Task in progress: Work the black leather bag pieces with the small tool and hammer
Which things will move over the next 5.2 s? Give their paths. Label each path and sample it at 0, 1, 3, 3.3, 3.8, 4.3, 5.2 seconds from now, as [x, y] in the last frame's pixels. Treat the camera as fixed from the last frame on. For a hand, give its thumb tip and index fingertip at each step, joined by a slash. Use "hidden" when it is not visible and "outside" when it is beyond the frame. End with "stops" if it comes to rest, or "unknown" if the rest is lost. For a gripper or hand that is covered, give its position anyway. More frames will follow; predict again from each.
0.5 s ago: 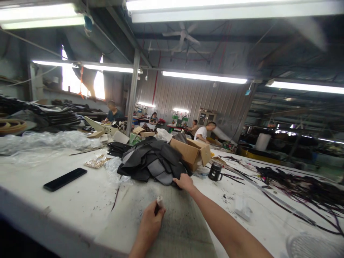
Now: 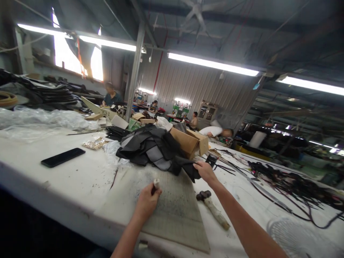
small punch tool with white top: [155, 186] [157, 187] [156, 188] [156, 189] [156, 187] [157, 186] [177, 185]
black leather bag piece: [186, 168] [184, 196] outside [191, 247] [188, 234] [187, 237] [188, 240]
left hand: [160, 190]/[159, 194] [162, 190]/[160, 194] [161, 191]/[158, 195] [161, 192]/[159, 195] [162, 190]/[160, 194] [164, 190]/[162, 193] [183, 190]/[181, 190]
right hand: [193, 163]/[193, 166] [182, 193]/[183, 186] [254, 221]/[250, 220] [198, 203]/[196, 204] [185, 198]/[183, 188] [179, 211]/[178, 208] [179, 238]/[179, 212]

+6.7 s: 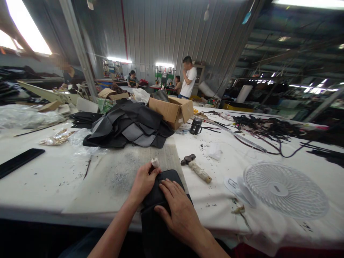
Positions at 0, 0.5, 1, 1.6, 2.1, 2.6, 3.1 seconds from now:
small punch tool with white top: [154, 164] [159, 169] [159, 169] [158, 169] [159, 170] [160, 170] [152, 171]
hammer with wrapped handle: [197, 168] [192, 165] [188, 147] [224, 123] [196, 140] [184, 166] [196, 176]
black leather bag piece: [166, 209] [167, 210] [167, 210] [167, 210] [167, 210] [167, 210] [166, 187]
left hand: [159, 168]/[161, 171] [162, 173]/[161, 178] [161, 174]/[161, 177] [160, 175]/[159, 179] [160, 176]/[160, 180] [162, 174]/[163, 176] [160, 172]/[158, 177]
right hand: [158, 208]/[159, 186] [192, 170]/[195, 168] [186, 156]/[185, 155] [202, 149]/[214, 121] [199, 149]/[201, 134] [182, 170]/[178, 164] [162, 194]/[160, 185]

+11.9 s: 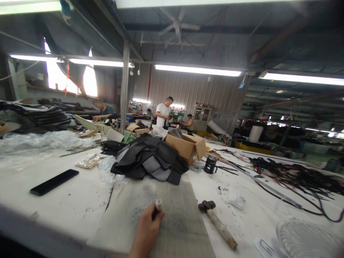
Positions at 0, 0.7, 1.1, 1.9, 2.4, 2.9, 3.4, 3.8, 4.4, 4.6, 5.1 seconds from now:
small punch tool with white top: [157, 208] [156, 209] [157, 209] [157, 208] [156, 208] [156, 208] [155, 206] [155, 207] [152, 203] [152, 205] [152, 207]
black leather bag piece: hidden hidden [169, 167] [166, 159] [171, 158] [176, 199] [176, 199] [179, 202] [179, 215] [182, 214] [196, 198]
left hand: [163, 212]/[162, 216] [161, 214]/[159, 218] [160, 213]/[161, 217] [161, 213]/[161, 215] [160, 214]/[160, 217] [161, 211]/[161, 214] [161, 209]/[161, 212] [161, 209]/[161, 213] [159, 207]/[159, 209] [159, 207]/[159, 211] [157, 210]/[156, 215]

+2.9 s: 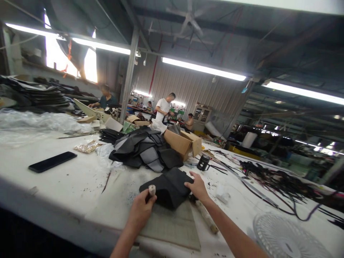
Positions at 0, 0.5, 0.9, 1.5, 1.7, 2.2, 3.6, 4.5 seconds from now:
black leather bag piece: [169, 187] [170, 187] [172, 190] [171, 200] [174, 200] [188, 187] hidden [177, 237]
right hand: [186, 182]/[187, 175] [184, 184]/[181, 181] [180, 204]/[169, 198] [167, 194]/[164, 190] [166, 199]/[160, 180] [188, 172]/[188, 170] unknown

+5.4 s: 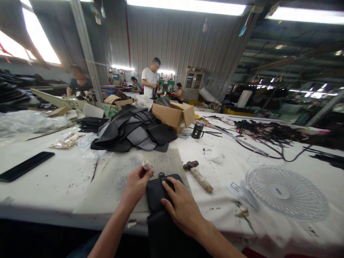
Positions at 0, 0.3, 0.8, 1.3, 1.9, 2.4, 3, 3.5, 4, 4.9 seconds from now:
small punch tool with white top: [146, 167] [152, 168] [158, 169] [157, 167] [157, 168] [157, 166] [163, 172] stops
hammer with wrapped handle: [198, 176] [198, 176] [198, 176] [198, 176] [198, 176] [198, 176] [195, 172] [197, 147] [205, 119] [192, 168]
left hand: [153, 170]/[152, 170] [161, 171]/[160, 171] [165, 173]/[165, 172] [165, 171]/[164, 171] [164, 171]/[164, 172] [164, 170]/[164, 173] [166, 176]/[165, 180] [165, 176]/[164, 181] stops
right hand: [164, 200]/[162, 184] [164, 199]/[163, 189] [166, 199]/[164, 187] [167, 199]/[165, 186] [167, 199]/[165, 186] [167, 199]/[165, 186] [192, 177]/[196, 172] [195, 156]/[193, 160] [200, 139]/[204, 115] [188, 174]/[186, 168]

